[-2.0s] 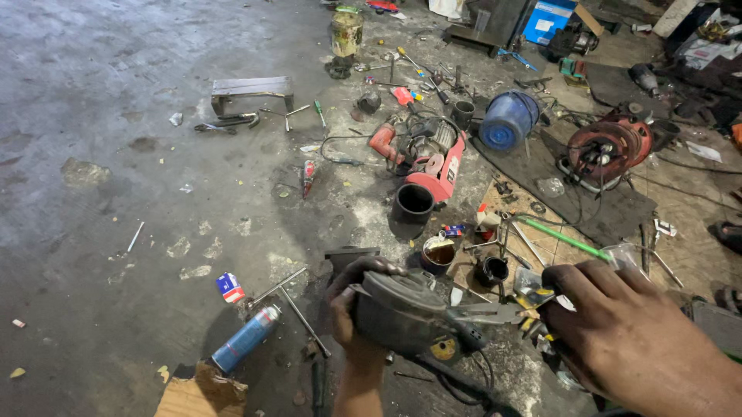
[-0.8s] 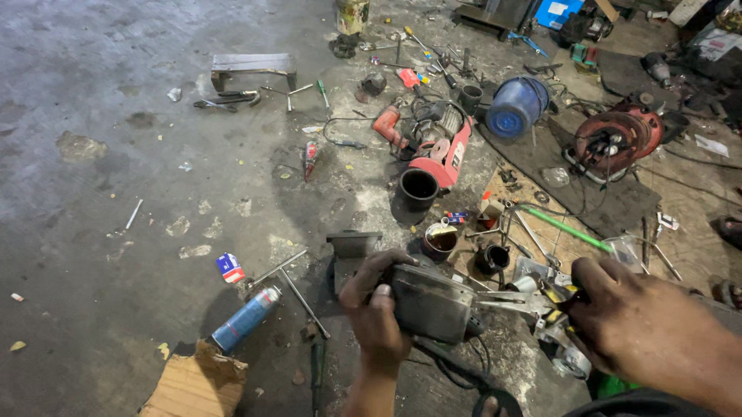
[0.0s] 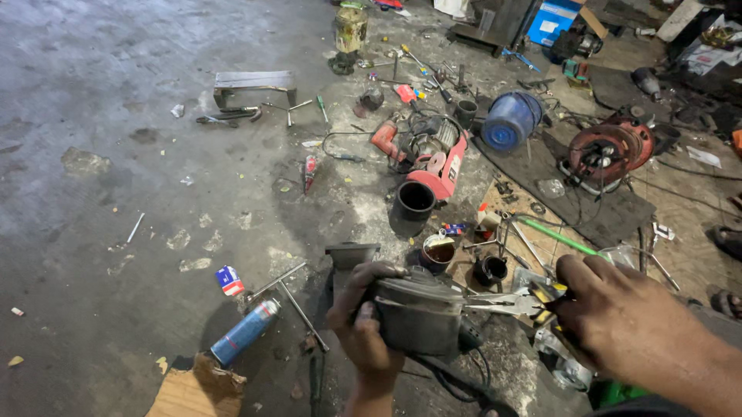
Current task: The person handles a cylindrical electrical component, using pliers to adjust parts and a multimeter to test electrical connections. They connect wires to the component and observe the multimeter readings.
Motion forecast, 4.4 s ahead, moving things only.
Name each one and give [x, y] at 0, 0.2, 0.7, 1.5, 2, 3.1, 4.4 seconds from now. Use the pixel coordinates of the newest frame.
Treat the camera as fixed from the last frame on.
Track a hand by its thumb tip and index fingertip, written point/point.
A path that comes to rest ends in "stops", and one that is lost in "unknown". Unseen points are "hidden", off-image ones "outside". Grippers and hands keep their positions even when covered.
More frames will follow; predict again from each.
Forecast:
round black fan motor: [419, 316] [423, 315] [379, 289] [391, 270] [422, 279] [477, 288] [280, 303]
long-nose pliers with yellow-black handles: [526, 303] [526, 305] [538, 268] hidden hidden hidden hidden
left hand: [369, 304]/[387, 268] [377, 310]/[391, 272] [344, 264]/[372, 250] [355, 256]/[383, 249] [410, 263]/[402, 258] [463, 272]/[458, 273] [264, 304]/[267, 296]
right hand: [575, 336]/[582, 321] [586, 337]/[582, 320] [565, 317]/[578, 294] [534, 363]/[540, 368] [502, 344]/[499, 337] [510, 276]/[508, 267] [317, 206]/[322, 199]

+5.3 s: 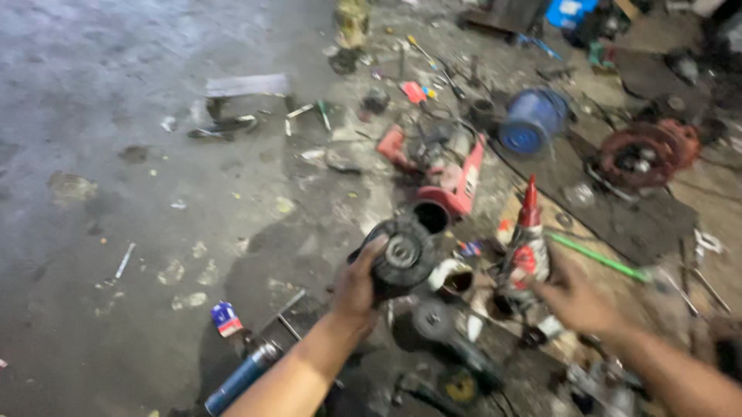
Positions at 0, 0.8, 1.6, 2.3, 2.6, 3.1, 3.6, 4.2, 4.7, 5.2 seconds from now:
round black fan motor: [400, 254] [554, 359] [549, 355] [352, 280] [345, 278] [409, 250] outside outside outside outside
squeeze tube with red nozzle: [525, 246] [701, 388] [677, 377] [416, 264] [397, 264] hidden hidden hidden hidden hidden
left hand: [382, 245]/[396, 239] [532, 344]/[519, 327] [527, 338]/[525, 328] [323, 279]/[342, 263] [318, 276]/[337, 261] [382, 237]/[396, 236] outside/[732, 116] outside outside outside
right hand: [517, 280]/[526, 245] outside/[716, 366] outside/[708, 363] [406, 277]/[414, 268] [382, 276]/[391, 271] [444, 307]/[449, 291] outside outside outside outside

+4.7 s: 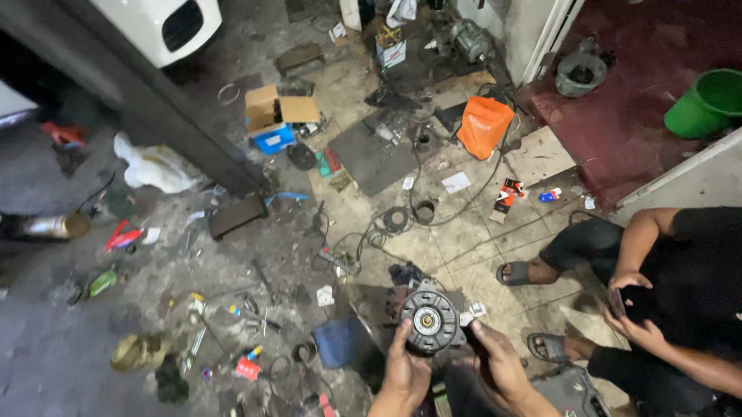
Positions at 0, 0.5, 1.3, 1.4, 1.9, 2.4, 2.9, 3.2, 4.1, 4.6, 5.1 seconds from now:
round black fan motor: [430, 321] [437, 171] [384, 100] [375, 89] [356, 44] outside outside [353, 5] [360, 80] [362, 92] [362, 94]
left hand: [407, 322]/[420, 311] [425, 172]/[424, 169] [370, 81]/[372, 90] [360, 68]/[364, 78] [346, 15]/[354, 26] outside outside outside/[363, 12] [366, 80]/[370, 87] [366, 91]/[370, 97] [363, 97]/[368, 103]
right hand: [476, 325]/[459, 326] [467, 159]/[456, 169] [408, 84]/[408, 98] [400, 76]/[399, 90] [383, 42]/[388, 56] [374, 5]/[381, 18] outside/[373, 3] [358, 12]/[362, 20] [366, 81]/[368, 89] [369, 94]/[370, 99] [366, 91]/[366, 98]

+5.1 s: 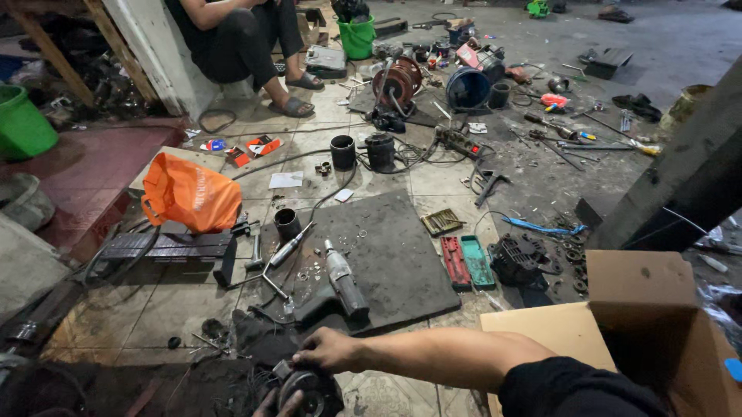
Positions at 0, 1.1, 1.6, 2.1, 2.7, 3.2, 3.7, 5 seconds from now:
round black fan motor: [305, 394] [304, 409] [295, 414] outside outside outside outside outside
left hand: [306, 380]/[304, 361] [311, 393]/[302, 372] [291, 401]/[278, 380] [293, 406]/[281, 392] [290, 405]/[278, 394] [305, 399]/[289, 385] [315, 408]/[296, 392] outside
right hand: [294, 360]/[301, 364] [278, 376]/[286, 380] [280, 374]/[281, 384] [277, 377]/[283, 383] [271, 383]/outside [226, 348]/[234, 364] [229, 355]/[240, 367] [263, 337]/[256, 328]

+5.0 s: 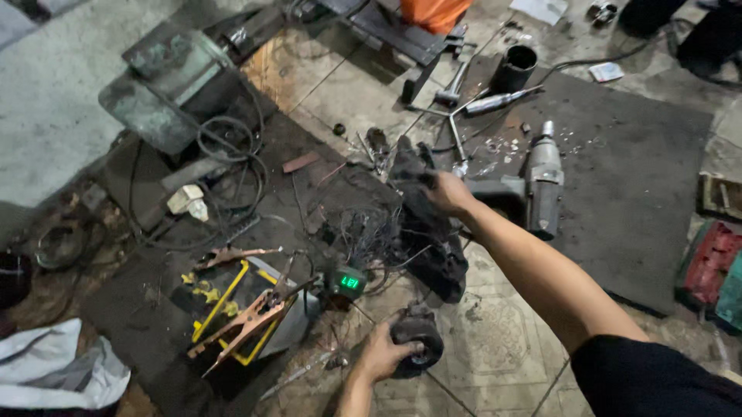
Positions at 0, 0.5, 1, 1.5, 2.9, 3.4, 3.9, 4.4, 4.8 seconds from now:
round black fan motor: [416, 343] [416, 344] [418, 350] [423, 351] [425, 353] [424, 362] stops
short thin black wire: hidden hidden hidden [433, 313] [423, 309] [427, 315] [437, 321] [448, 328] [470, 333]
left hand: [421, 348]/[410, 309] [422, 358]/[409, 308] [430, 342]/[408, 310] [433, 333]/[420, 311] [435, 335]/[424, 317] [432, 340]/[420, 327] [424, 344]/[412, 333] [432, 348]/[421, 325] [428, 349]/[423, 328]
right hand: [415, 187]/[413, 173] [411, 188]/[410, 174] [466, 286]/[457, 286] [437, 311]/[434, 299] [434, 320]/[430, 307] [442, 319]/[433, 297] [426, 247]/[424, 258] [463, 289]/[451, 292] [491, 286]/[480, 281]

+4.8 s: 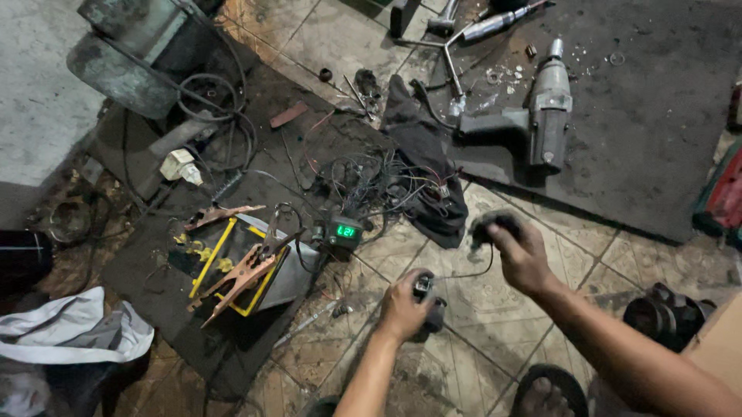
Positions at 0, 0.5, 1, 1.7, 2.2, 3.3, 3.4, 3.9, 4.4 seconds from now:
short thin black wire: [473, 275] [476, 296] [437, 262] [450, 268] [452, 275] [458, 278] [456, 271] [475, 266] [467, 269]
left hand: [433, 293]/[427, 274] [436, 278]/[430, 264] [424, 260]/[423, 257] [424, 262]/[421, 261] [430, 264]/[427, 262] [438, 266]/[432, 259] [439, 267]/[428, 254] [438, 282]/[425, 266] [441, 287]/[432, 277]
right hand: [493, 226]/[482, 222] [477, 225]/[466, 222] [430, 272]/[429, 260] [439, 206]/[434, 207] [428, 219]/[422, 206] [424, 226]/[425, 225] [433, 217]/[432, 217] [427, 146]/[427, 133] [361, 119]/[366, 110]

